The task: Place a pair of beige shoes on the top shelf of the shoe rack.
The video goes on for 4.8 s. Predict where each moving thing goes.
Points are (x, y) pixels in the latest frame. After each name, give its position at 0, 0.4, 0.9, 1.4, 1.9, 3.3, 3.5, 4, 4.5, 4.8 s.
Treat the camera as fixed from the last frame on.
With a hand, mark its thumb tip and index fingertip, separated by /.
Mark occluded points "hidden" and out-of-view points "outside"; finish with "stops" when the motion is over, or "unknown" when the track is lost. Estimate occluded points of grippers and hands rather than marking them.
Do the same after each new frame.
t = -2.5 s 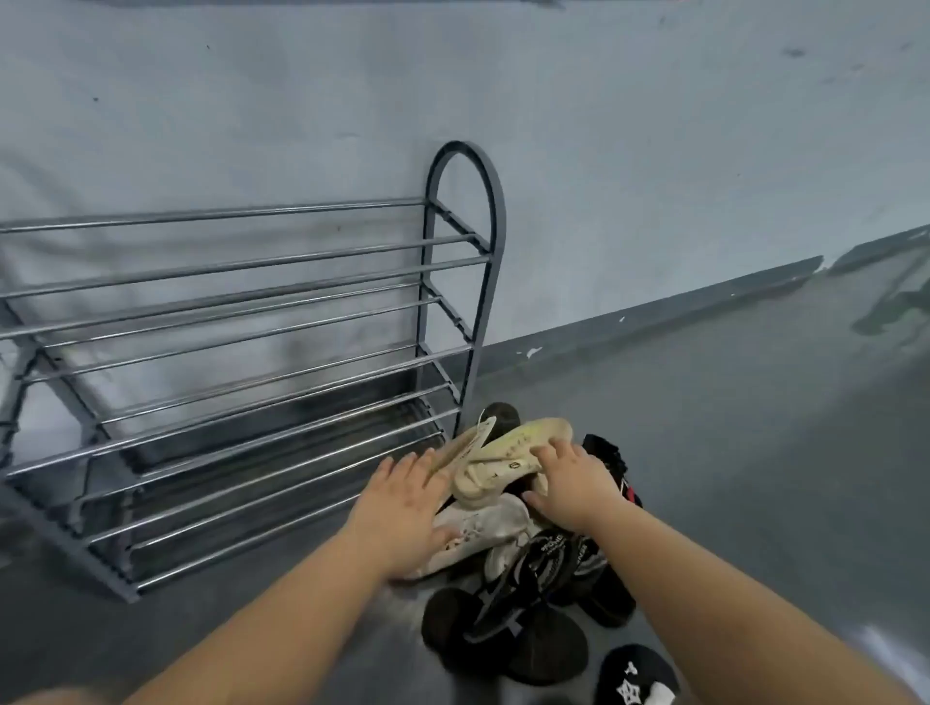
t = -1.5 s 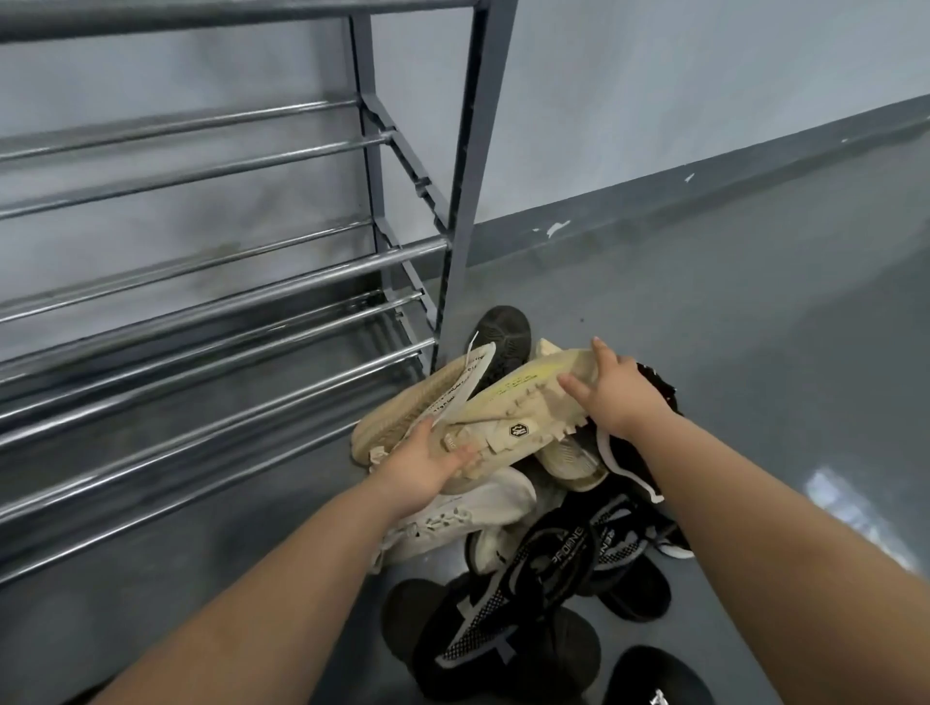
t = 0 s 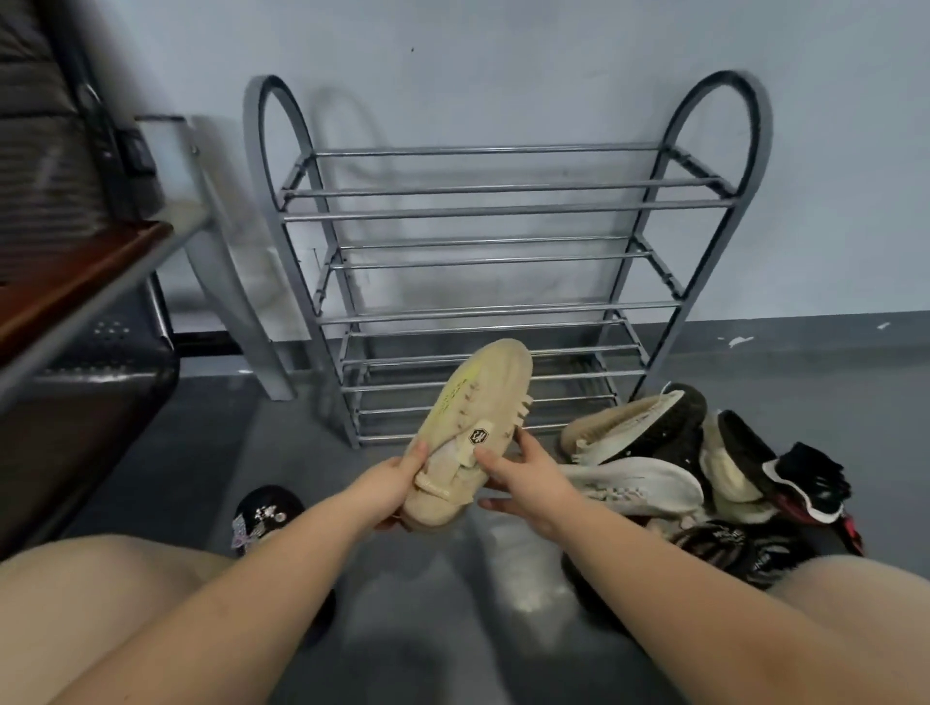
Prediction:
beige sneaker with yellow streak: (468, 432) (424, 482) (371, 506) stops
white sneaker with black label: (635, 487) (635, 487) (635, 487) (635, 487) (635, 487) (619, 494) (606, 491) (526, 505) (468, 476) (468, 477)
left hand: (428, 431)/(431, 473) (384, 477)/(391, 513) (346, 509)/(298, 515) (473, 514)/(457, 465) (572, 546)/(562, 487) (598, 488)/(582, 467) (591, 495)/(569, 479) (511, 494)/(500, 483) (446, 452)/(449, 475) (440, 461)/(459, 484)
right hand: (474, 453)/(492, 432) (437, 484)/(434, 470) (399, 496)/(414, 476) (518, 542)/(518, 474) (646, 584)/(654, 507) (649, 475)/(667, 472) (633, 466)/(647, 463) (560, 462)/(573, 451) (478, 472)/(499, 468) (471, 484)/(478, 475)

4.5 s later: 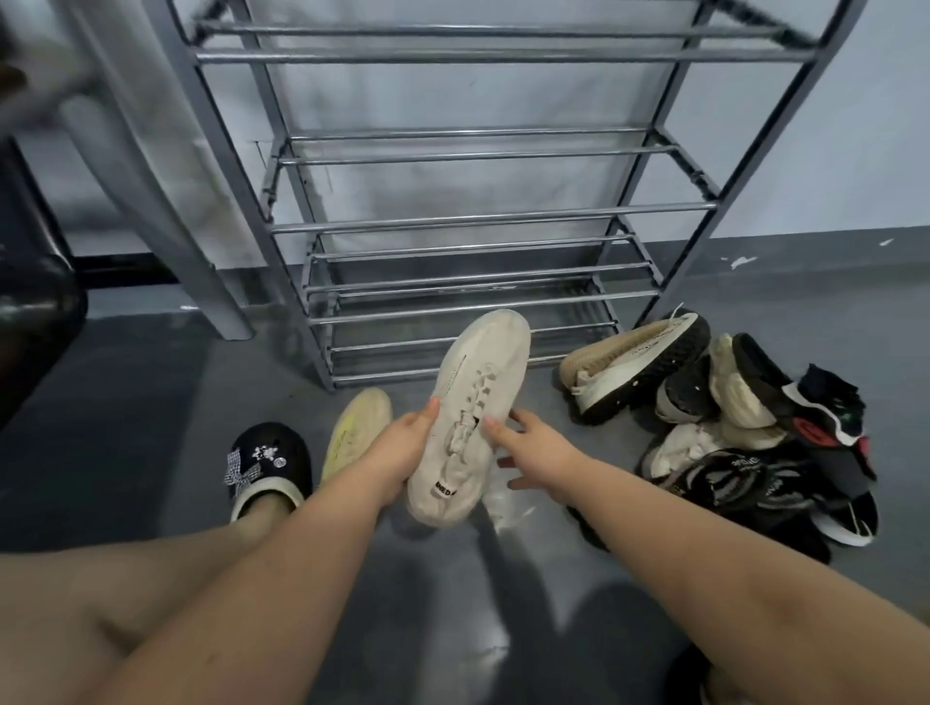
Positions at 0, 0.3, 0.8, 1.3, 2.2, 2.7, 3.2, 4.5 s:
white sneaker with black label: (468, 417) (466, 418) (437, 443) (418, 452) stops
black sneaker with gray mesh pattern: (712, 484) (712, 484) (712, 484) (712, 484) (712, 484) (679, 494) (677, 521) (495, 428)
left hand: (443, 391)/(445, 417) (435, 402)/(457, 427) (407, 439)/(421, 446) (405, 436)/(403, 439) (579, 478)/(569, 453) (639, 503)/(619, 486) (647, 540)/(625, 504) (479, 432)/(485, 445)
right hand: (482, 413)/(503, 407) (474, 427)/(479, 415) (447, 433)/(442, 436) (434, 431)/(435, 438) (645, 494)/(652, 455) (658, 483)/(664, 461) (673, 513)/(684, 482) (510, 410)/(510, 433)

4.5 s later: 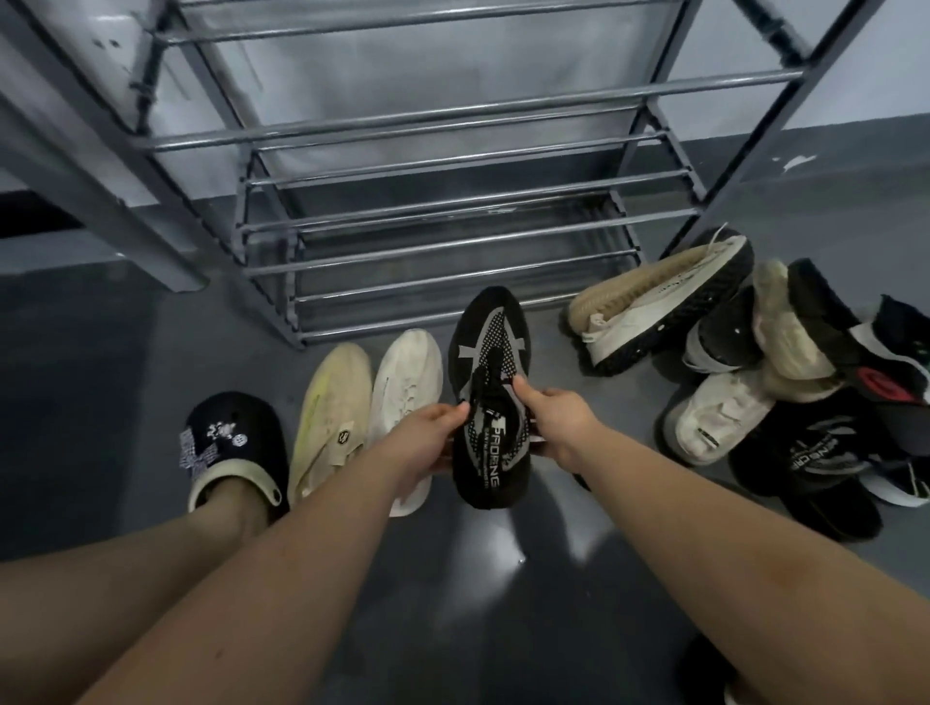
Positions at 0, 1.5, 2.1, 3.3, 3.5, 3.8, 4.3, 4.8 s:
black sneaker with gray mesh pattern: (490, 397) (471, 424) stops
black shoe with orange marks: hidden (670, 491) (660, 490) (572, 449) (585, 377) (606, 371) (568, 306) (597, 268)
left hand: (469, 405)/(478, 416) (616, 475)/(608, 426) (628, 453)/(594, 418) (538, 383)/(528, 373) (537, 284)/(527, 275) (546, 247)/(541, 223) (538, 217)/(518, 185) (603, 262)/(576, 199)
right hand: (507, 375)/(509, 400) (683, 497)/(690, 447) (654, 493)/(663, 455) (548, 422)/(565, 396) (548, 334)/(569, 314) (563, 309)/(584, 288) (599, 263)/(621, 244) (648, 180)/(583, 262)

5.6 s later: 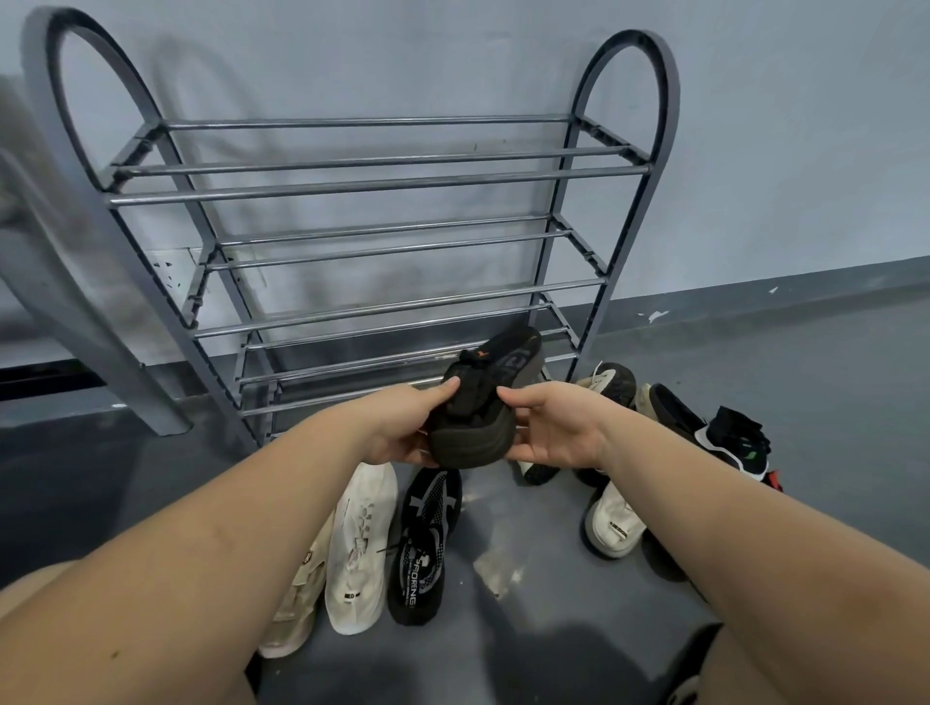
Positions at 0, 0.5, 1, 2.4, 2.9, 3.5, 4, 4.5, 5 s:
black shoe with orange marks: (482, 397) (498, 384) (493, 415) (489, 519) (501, 560) stops
left hand: (465, 380)/(474, 413) (480, 388)/(477, 388) (490, 447)/(485, 432) (486, 538)/(482, 535) (487, 514)/(473, 486) (528, 512)/(532, 453) (652, 474)/(656, 433) (716, 458)/(717, 431) (722, 455)/(720, 450)
right hand: (487, 398)/(475, 407) (499, 400)/(492, 400) (496, 441)/(487, 431) (494, 523)/(503, 522) (519, 532)/(539, 502) (615, 512)/(622, 467) (751, 500)/(761, 458) (738, 480)/(745, 455) (738, 469)/(736, 456)

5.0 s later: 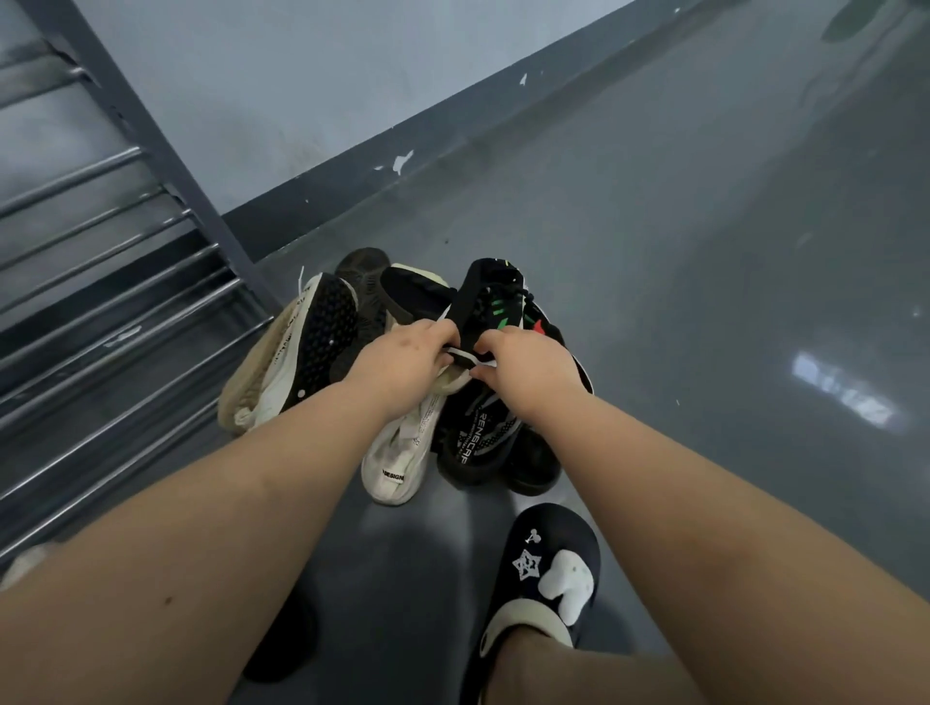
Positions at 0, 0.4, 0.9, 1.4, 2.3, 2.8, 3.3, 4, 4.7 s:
black sneaker with green stripes: (487, 308) (428, 296) (18, 502) outside outside outside outside outside (169, 554)
left hand: (450, 349)/(453, 340) (379, 302)/(384, 293) outside outside outside outside outside outside (47, 620)/(79, 625)
right hand: (472, 360)/(474, 338) (405, 322)/(412, 312) outside outside unknown

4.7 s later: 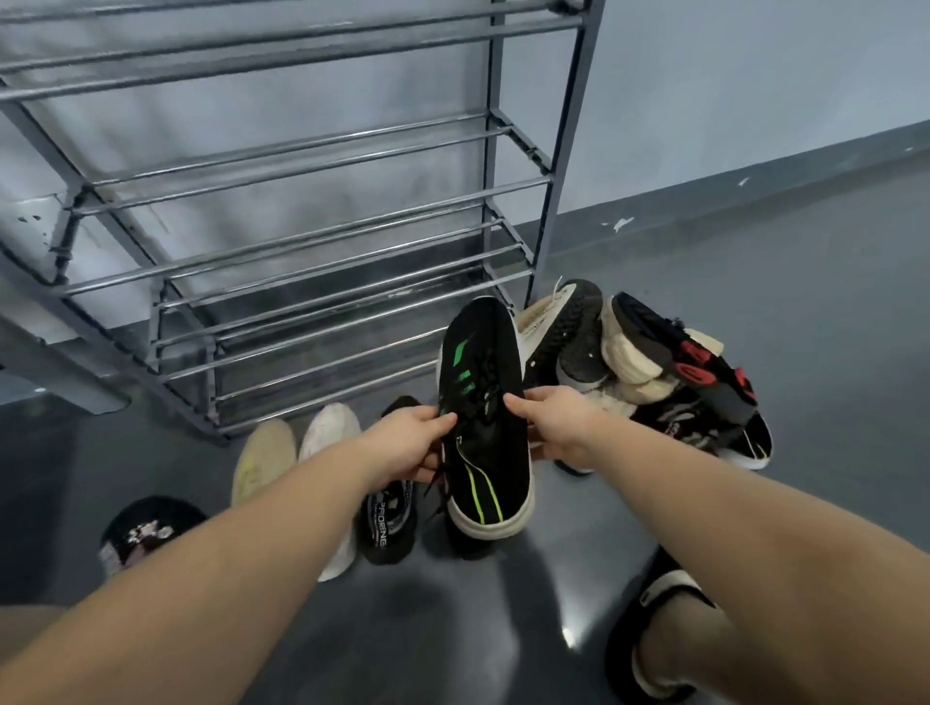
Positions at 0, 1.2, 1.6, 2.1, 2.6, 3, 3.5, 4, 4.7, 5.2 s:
black sneaker with green stripes: (485, 417) (528, 483) stops
off-white knit sneaker with black sole: (549, 331) (549, 331) (549, 331) (549, 331) (516, 304) (511, 310) (522, 321) (466, 345) (304, 469) (347, 513)
left hand: (456, 413)/(468, 424) (500, 471)/(505, 463) (495, 445)/(494, 402) (481, 373)/(477, 325) (497, 361)/(488, 329) (510, 368)/(494, 351) (515, 366)/(502, 361) (446, 377)/(420, 348) (338, 447)/(344, 477) (370, 488)/(377, 499)
right hand: (502, 398)/(493, 406) (548, 462)/(553, 462) (538, 452)/(549, 415) (540, 366)/(543, 321) (547, 334)/(546, 299) (532, 330)/(534, 304) (553, 344)/(559, 321) (509, 381)/(526, 350) (411, 415)/(434, 354) (404, 471)/(412, 478)

